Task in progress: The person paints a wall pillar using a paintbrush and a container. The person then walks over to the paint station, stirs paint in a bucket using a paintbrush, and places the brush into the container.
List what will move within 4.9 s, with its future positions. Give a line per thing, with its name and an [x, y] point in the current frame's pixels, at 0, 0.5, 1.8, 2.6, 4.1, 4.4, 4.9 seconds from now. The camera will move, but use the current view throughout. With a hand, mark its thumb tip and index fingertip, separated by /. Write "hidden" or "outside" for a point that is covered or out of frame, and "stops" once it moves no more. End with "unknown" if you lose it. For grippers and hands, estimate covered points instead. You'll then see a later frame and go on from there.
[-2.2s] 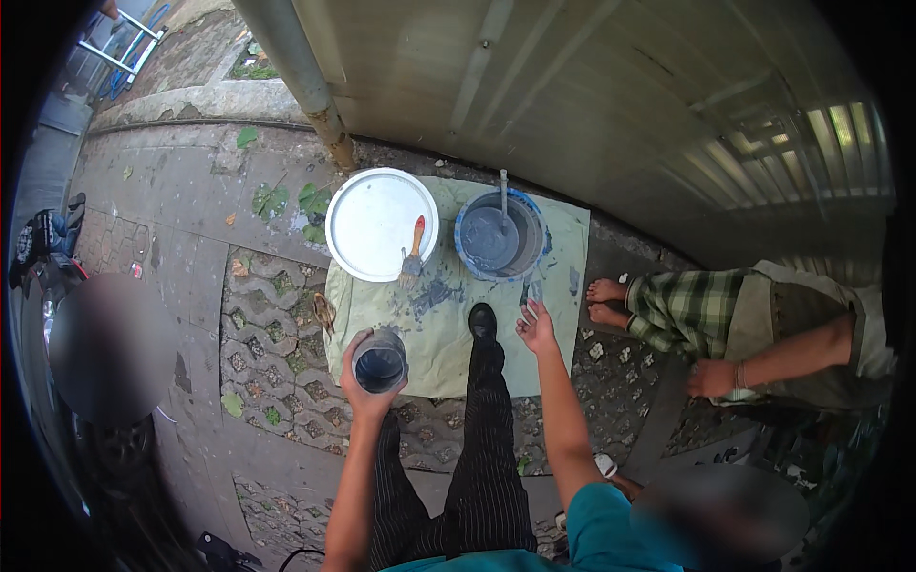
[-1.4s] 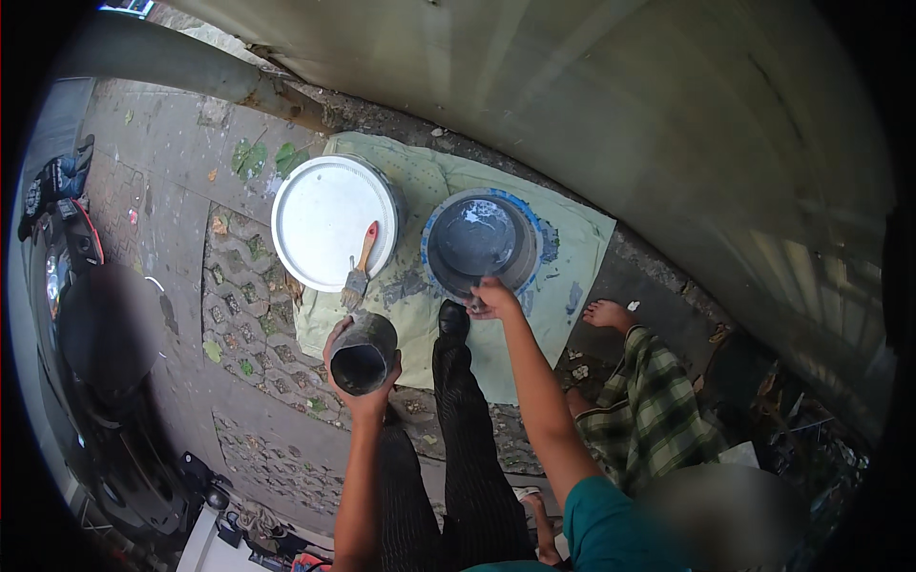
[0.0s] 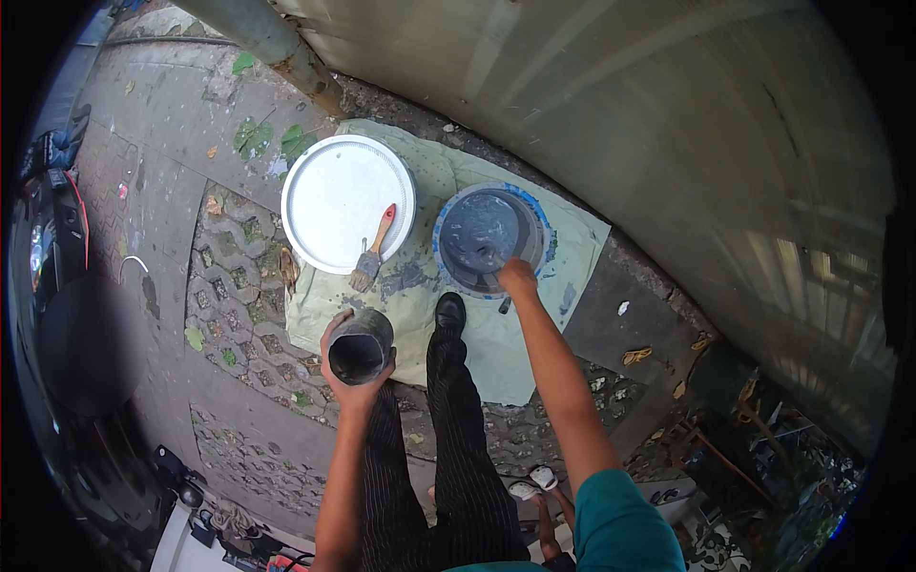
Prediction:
gray cylindrical paint container: [361, 347] [370, 339] [385, 319] [390, 284] [405, 204] [390, 201] [392, 224]
paint-covered stirring stick: [499, 263] [503, 237] [517, 242] [521, 249] [500, 274] [479, 271] [493, 270]
left hand: [394, 353]/[343, 316] [404, 347]/[354, 306] [423, 324]/[367, 284] [417, 292]/[388, 257] [435, 226]/[417, 178] [423, 217]/[402, 169] [420, 254]/[401, 206]
right hand: [503, 273]/[508, 271] [508, 259]/[512, 256] [514, 256]/[513, 258] [502, 267]/[502, 263] [471, 297]/[474, 290] [465, 294]/[469, 286] [475, 295]/[478, 290]

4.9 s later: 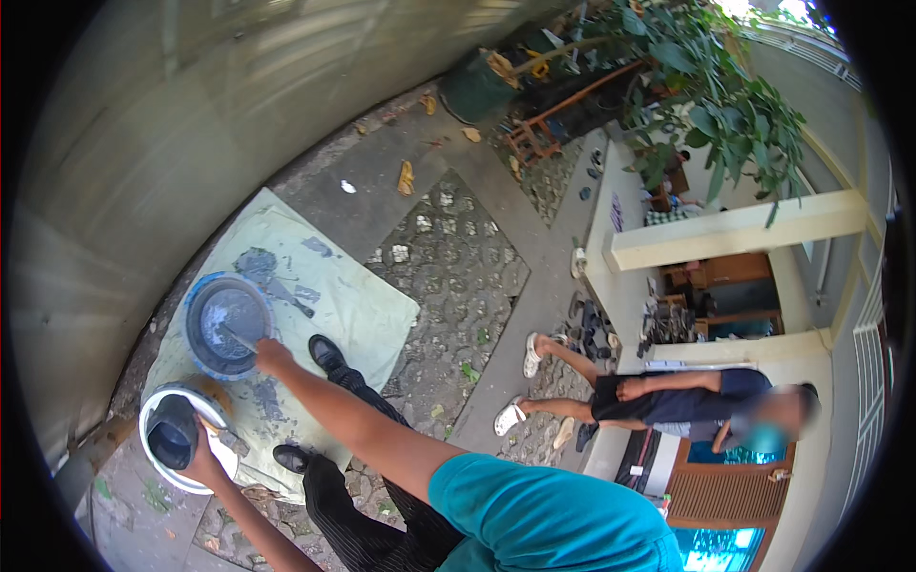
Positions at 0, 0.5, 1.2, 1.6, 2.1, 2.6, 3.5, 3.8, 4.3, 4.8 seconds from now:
gray cylindrical paint container: [172, 432] [194, 456] [185, 471] [214, 495] [244, 525] [268, 543] [309, 554] [307, 533] [283, 442] [275, 453]
paint-covered stirring stick: [240, 339] [246, 337] [237, 307] [258, 328] [234, 321] [255, 336] [244, 340] [243, 315] [245, 322] [236, 302]
paintbrush with red-tipped wooden handle: [222, 433] [222, 433] [222, 433] [222, 433] [222, 433] [222, 433] [222, 433] [222, 433] [222, 433] outside
left hand: [192, 418]/[162, 421] [212, 441]/[176, 448] [192, 443]/[166, 465] [217, 466]/[203, 486] [245, 500]/[230, 522] [265, 519]/[255, 542] [310, 531]/[293, 559] [306, 509]/[287, 544] [282, 413]/[263, 450] [275, 424]/[254, 464]
right hand: [262, 357]/[261, 351] [267, 306]/[266, 333] [248, 310]/[251, 306] [263, 319]/[265, 313] [248, 318]/[247, 313] [265, 327]/[265, 321] [265, 332]/[256, 322] [265, 309]/[257, 301] [257, 311]/[250, 308] [253, 297]/[249, 294]

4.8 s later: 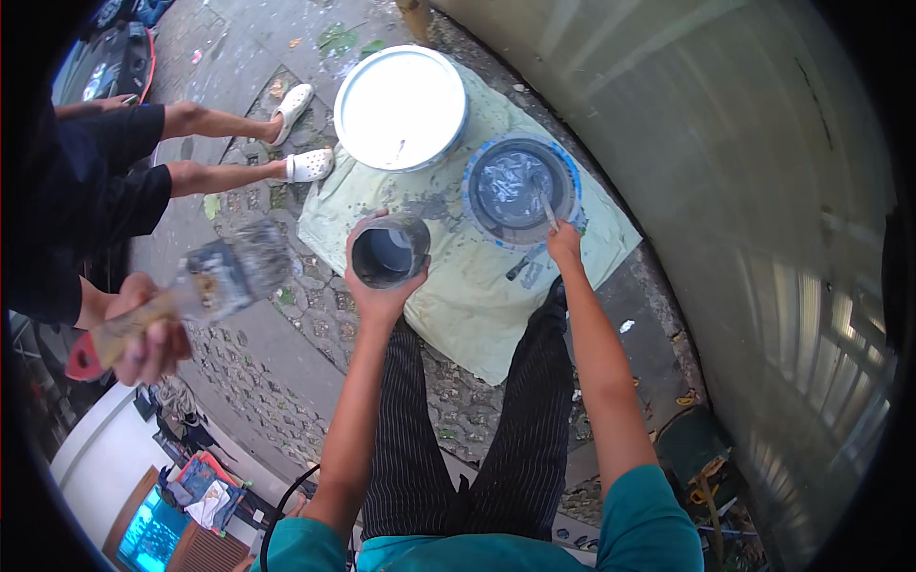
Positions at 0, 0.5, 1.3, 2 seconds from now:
gray cylindrical paint container: [389, 252] [382, 259] [372, 256] [345, 279]
paint-covered stirring stick: [547, 206] [534, 208] [545, 215] [517, 229]
paintbrush with red-tipped wooden handle: [179, 300] [337, 326] [366, 271] [372, 302]
left hand: [428, 261]/[378, 217] [418, 267]/[367, 226] [405, 268]/[353, 231] [382, 282]/[318, 244]
right hand: [550, 229]/[552, 223] [542, 232]/[547, 222] [554, 244]/[566, 233] [515, 271]/[522, 255]

